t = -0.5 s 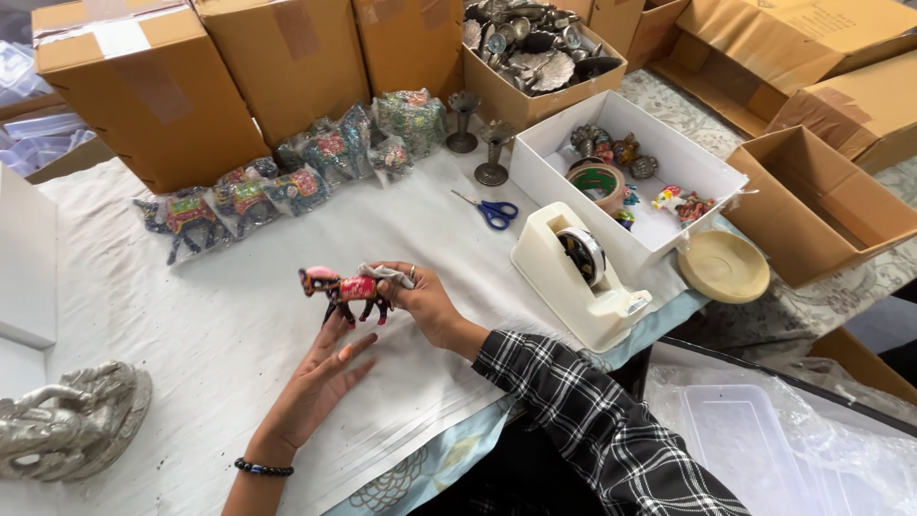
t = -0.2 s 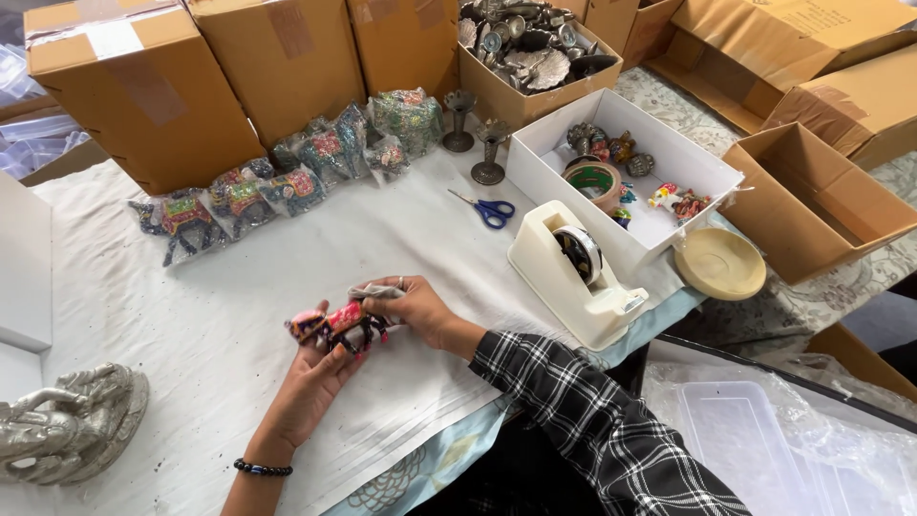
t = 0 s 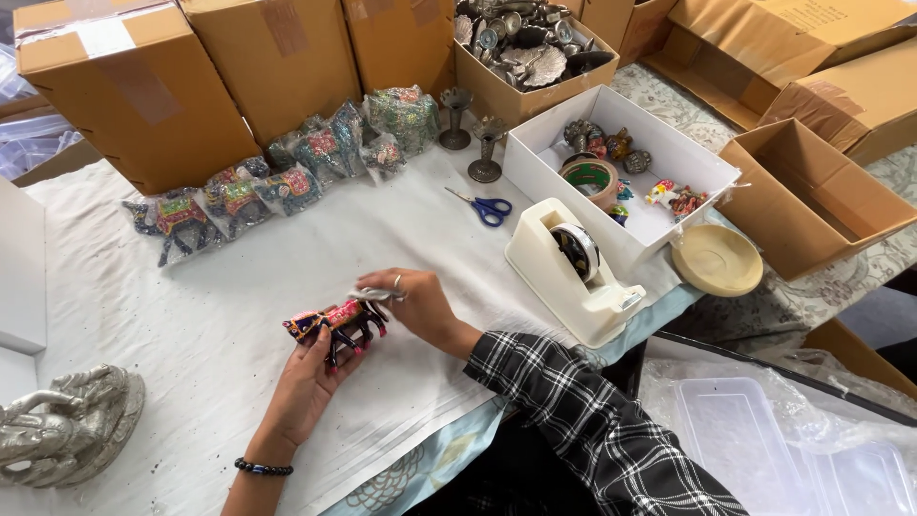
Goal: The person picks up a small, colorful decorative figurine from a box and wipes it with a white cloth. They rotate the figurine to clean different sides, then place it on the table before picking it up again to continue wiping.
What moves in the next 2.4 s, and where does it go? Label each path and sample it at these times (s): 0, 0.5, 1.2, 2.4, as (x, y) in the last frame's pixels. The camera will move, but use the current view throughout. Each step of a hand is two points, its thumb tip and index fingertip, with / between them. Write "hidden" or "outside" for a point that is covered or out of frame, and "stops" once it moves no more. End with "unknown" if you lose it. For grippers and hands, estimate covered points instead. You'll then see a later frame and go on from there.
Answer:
colorful painted horse figurine: (340, 321) (330, 309) (322, 339) (349, 345)
small white cloth: (374, 295) (372, 320) (395, 277) (338, 291)
left hand: (322, 333)/(339, 318) (310, 333)/(335, 315) (287, 327)/(318, 314) (339, 349)/(352, 331)
right hand: (366, 301)/(358, 284) (355, 334)/(327, 306) (393, 262)/(379, 269) (301, 270)/(352, 290)

